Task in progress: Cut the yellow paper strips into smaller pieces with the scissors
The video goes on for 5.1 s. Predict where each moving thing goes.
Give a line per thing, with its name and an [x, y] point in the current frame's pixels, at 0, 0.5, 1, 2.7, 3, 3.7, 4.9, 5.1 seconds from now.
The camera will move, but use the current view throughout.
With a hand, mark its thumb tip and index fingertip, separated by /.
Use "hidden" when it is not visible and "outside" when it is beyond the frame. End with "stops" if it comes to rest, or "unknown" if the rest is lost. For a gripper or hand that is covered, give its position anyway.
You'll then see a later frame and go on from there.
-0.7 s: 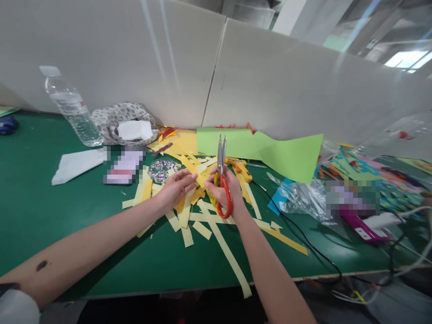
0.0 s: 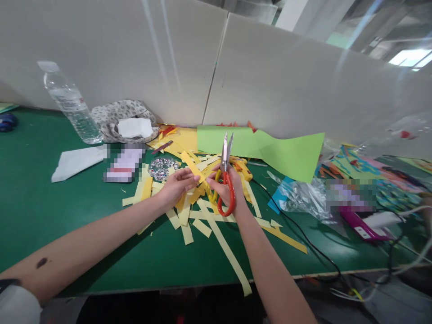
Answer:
red and yellow handled scissors: [225, 175] [224, 176] [240, 170] [242, 170] [238, 171] [230, 172] [240, 171] [233, 173]
yellow paper strip: [196, 170] [189, 192] [200, 190] [210, 184] [204, 190] [205, 191] [206, 181] [204, 180]
left hand: [199, 178]/[195, 173] [200, 182]/[199, 183] [203, 180]/[202, 178] [206, 185]/[206, 186] [208, 188]/[206, 190] [208, 191]/[206, 189] [198, 178]/[196, 178] [195, 174]/[194, 175]
right hand: [208, 180]/[214, 171] [206, 177]/[213, 171] [222, 169]/[230, 164] [221, 168]/[231, 164] unknown

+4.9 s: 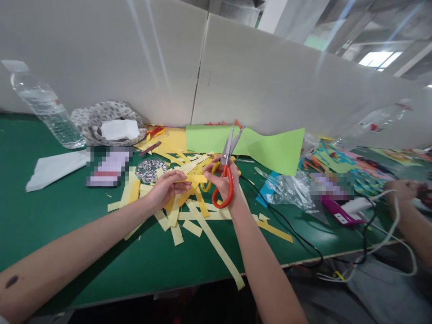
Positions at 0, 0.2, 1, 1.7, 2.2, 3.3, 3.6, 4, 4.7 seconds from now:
red and yellow handled scissors: [226, 167] [219, 170] [212, 172] [213, 172] [204, 180] [217, 171] stops
yellow paper strip: [194, 180] [192, 179] [183, 169] [182, 170] [172, 162] [197, 172] stops
left hand: [186, 177]/[184, 177] [183, 174]/[183, 174] [190, 180]/[188, 181] [192, 182]/[188, 181] [183, 174]/[179, 171] [197, 193]/[193, 185] [196, 189]/[194, 186] [196, 190]/[195, 186] [195, 193]/[193, 181]
right hand: [205, 173]/[214, 163] [201, 180]/[208, 166] [196, 178]/[201, 168] [197, 176]/[201, 167] [191, 187]/[199, 174] [199, 173]/[208, 165] stops

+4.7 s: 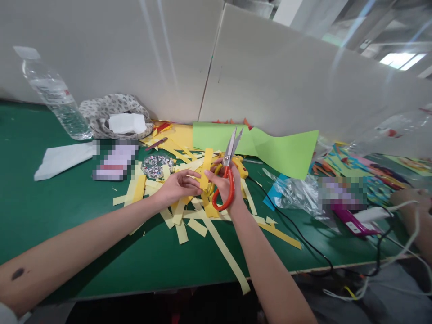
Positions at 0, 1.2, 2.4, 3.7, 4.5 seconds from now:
red and yellow handled scissors: [226, 169] [233, 168] [236, 168] [205, 180] [204, 181]
yellow paper strip: [207, 169] [209, 175] [209, 183] [176, 157] [175, 156]
left hand: [201, 192]/[200, 179] [204, 195]/[201, 185] [206, 200]/[205, 197] [188, 170]/[186, 169] [188, 170]/[186, 170]
right hand: [206, 172]/[216, 164] [212, 168]/[222, 161] [216, 166]/[227, 161] [191, 190]/[200, 172] [191, 189]/[200, 173]

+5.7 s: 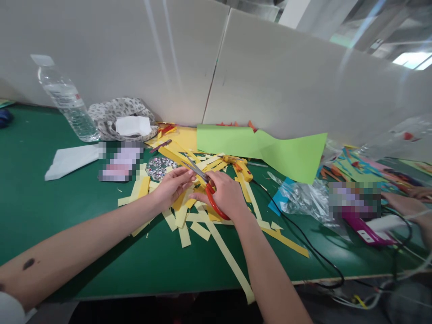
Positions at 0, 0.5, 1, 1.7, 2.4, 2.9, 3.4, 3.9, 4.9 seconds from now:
yellow paper strip: [178, 159] [180, 157] [181, 159] [181, 159] [180, 159] [182, 161] [182, 160] [184, 162] [187, 164]

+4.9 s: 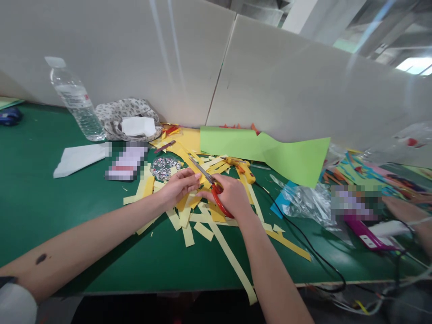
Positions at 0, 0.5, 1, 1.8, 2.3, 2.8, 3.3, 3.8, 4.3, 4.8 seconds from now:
yellow paper strip: [192, 166] [193, 169] [194, 173] [197, 178] [198, 180] [196, 179] [199, 182] stops

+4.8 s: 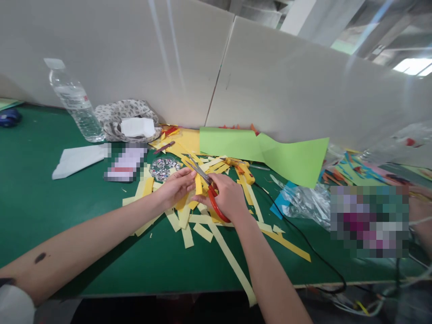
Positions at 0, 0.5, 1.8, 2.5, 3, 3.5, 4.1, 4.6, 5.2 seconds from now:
red and yellow handled scissors: [210, 184] [210, 185] [211, 185] [211, 184] [218, 179] [218, 179] [209, 184] stops
right hand: [194, 197]/[206, 182] [194, 197]/[207, 183] [196, 195]/[207, 182] [195, 194]/[207, 184] [204, 182]/[210, 176] [207, 185]/[209, 177] [197, 190]/[208, 180] stops

